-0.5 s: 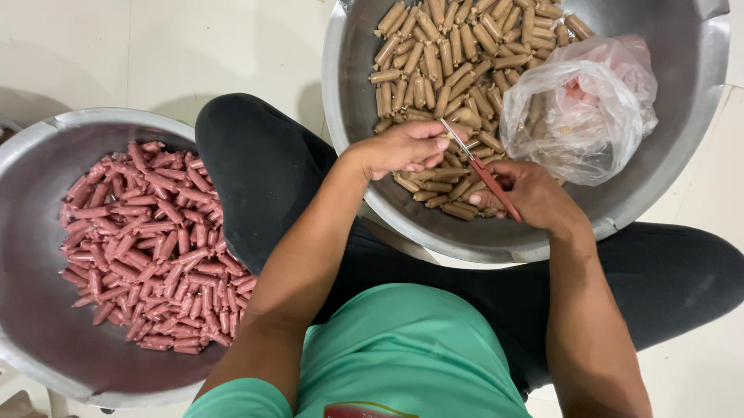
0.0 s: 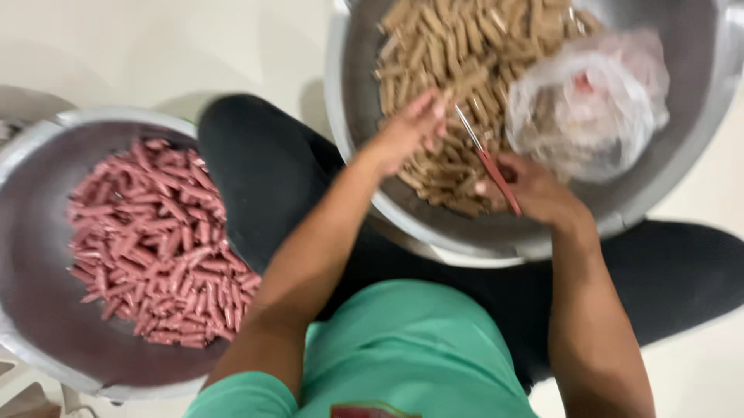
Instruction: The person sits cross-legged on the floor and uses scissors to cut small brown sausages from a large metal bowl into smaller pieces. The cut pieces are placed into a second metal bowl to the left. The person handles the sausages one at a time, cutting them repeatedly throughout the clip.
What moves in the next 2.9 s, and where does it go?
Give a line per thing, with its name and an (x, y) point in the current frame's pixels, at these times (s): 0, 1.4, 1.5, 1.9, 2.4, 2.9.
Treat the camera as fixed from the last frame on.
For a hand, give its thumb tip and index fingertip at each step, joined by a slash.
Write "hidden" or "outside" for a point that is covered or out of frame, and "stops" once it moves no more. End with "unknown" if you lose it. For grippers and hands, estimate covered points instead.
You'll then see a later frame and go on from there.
string of brown sausage links: (456, 93) (465, 119) (465, 115) (437, 113) (457, 94) (418, 110)
left hand: (442, 109)/(447, 96) (452, 135)/(467, 119) (452, 136)/(468, 125) (435, 104)/(451, 93) (452, 122)/(462, 107) (433, 90)/(447, 80)

